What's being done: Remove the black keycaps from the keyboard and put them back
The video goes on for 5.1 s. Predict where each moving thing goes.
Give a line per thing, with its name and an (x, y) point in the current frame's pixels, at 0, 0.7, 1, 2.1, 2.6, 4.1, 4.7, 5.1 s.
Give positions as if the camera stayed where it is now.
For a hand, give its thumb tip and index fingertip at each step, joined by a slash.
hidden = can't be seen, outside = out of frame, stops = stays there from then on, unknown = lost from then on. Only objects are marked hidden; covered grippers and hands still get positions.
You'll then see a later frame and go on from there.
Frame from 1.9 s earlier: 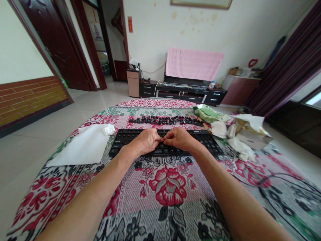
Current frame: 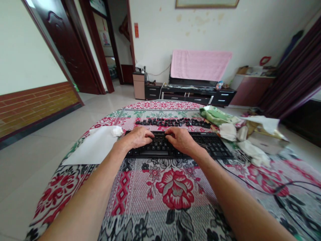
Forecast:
black keycap: hidden (161, 135) (162, 136) (159, 138) (161, 135) (156, 133) (141, 131) (137, 129)
left hand: (151, 140)/(155, 138) (155, 137)/(159, 138) (156, 139)/(161, 139) (160, 135)/(160, 139) (156, 140)/(162, 134) (156, 135)/(158, 133) (141, 128)/(141, 127) (138, 126)/(138, 125)
right hand: (169, 136)/(166, 136) (168, 133)/(161, 131) (168, 133)/(162, 132) (164, 138)/(161, 141) (166, 137)/(164, 140) (160, 132)/(157, 135) (146, 136)/(141, 134) (141, 139)/(139, 140)

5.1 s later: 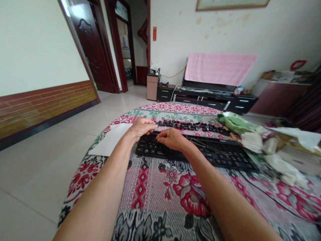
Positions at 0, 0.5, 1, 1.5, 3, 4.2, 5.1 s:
right hand: (160, 139)/(157, 140) (159, 140)/(161, 145) (159, 141)/(160, 143) (164, 134)/(159, 132) (162, 141)/(161, 142) (164, 133)/(160, 128) (157, 140)/(154, 139)

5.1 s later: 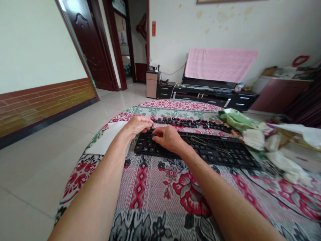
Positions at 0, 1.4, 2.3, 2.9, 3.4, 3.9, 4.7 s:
right hand: (156, 138)/(154, 136) (155, 140)/(152, 139) (156, 139)/(153, 140) (155, 140)/(154, 142) (156, 138)/(156, 141) (156, 139)/(155, 140) (158, 132)/(152, 128)

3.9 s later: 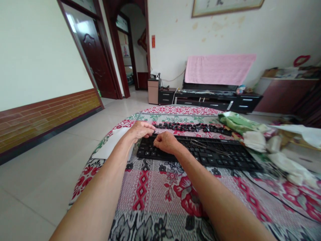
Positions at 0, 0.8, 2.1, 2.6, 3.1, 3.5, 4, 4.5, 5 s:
black keycap: hidden (153, 133) (155, 136) (155, 135) (155, 136) (154, 137) (153, 137) (153, 141) (153, 144)
left hand: (154, 132)/(156, 129) (153, 134)/(156, 128) (151, 134)/(155, 133) (153, 136)/(156, 135) (154, 137)/(154, 139) (154, 137)/(155, 138) (155, 138)/(155, 138) (150, 139)/(152, 138) (153, 144)/(153, 144)
right hand: (156, 143)/(156, 144) (157, 136)/(152, 132) (161, 138)/(159, 138) (161, 138)/(155, 135) (159, 136)/(156, 135) (158, 139)/(155, 137) (156, 141)/(155, 141) (156, 145)/(157, 146) (155, 146)/(157, 145)

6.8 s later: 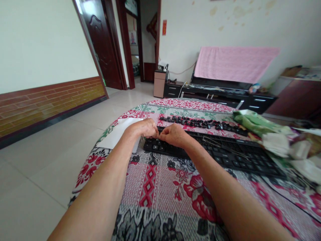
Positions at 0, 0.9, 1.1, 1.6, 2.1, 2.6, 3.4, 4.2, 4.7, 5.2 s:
black keycap: (158, 137) (161, 127) (161, 127) (161, 130) (161, 128) (161, 133) (162, 140) hidden hidden hidden
left hand: (158, 137)/(158, 139) (161, 129)/(159, 132) (161, 129)/(165, 127) (163, 129)/(168, 124) (163, 128)/(166, 122) (160, 131)/(160, 131) (163, 138)/(162, 140) (168, 122)/(168, 123) (176, 128)/(179, 127) (183, 135)/(185, 134)
right hand: (159, 136)/(163, 141) (166, 128)/(162, 129) (167, 128)/(161, 126) (166, 131)/(161, 130) (163, 130)/(164, 129) (165, 139)/(164, 140) (164, 139)/(165, 142) (223, 140)/(217, 140) (225, 148)/(219, 146) (246, 138)/(240, 139)

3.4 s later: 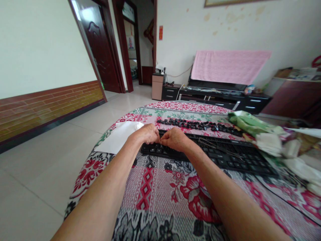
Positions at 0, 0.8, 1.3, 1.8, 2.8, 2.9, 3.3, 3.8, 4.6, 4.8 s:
black keycap: hidden hidden (161, 121) (161, 121) (161, 121) (161, 121) (160, 119) (152, 127) (150, 129) (150, 129)
left hand: (160, 141)/(159, 142) (164, 124)/(165, 126) (173, 130)/(175, 130) (179, 137)/(181, 136) (155, 122)/(155, 120) (157, 122)/(157, 122) (160, 122)/(162, 120) (151, 130)/(153, 128) (146, 133)/(153, 130) (147, 133)/(154, 130)
right hand: (160, 141)/(162, 144) (218, 141)/(213, 141) (220, 148)/(215, 146) (239, 139)/(234, 139) (231, 138)/(224, 137) (219, 134)/(213, 132) (212, 135)/(207, 135) (206, 133)/(201, 132) (186, 130)/(181, 129) (188, 132)/(182, 131)

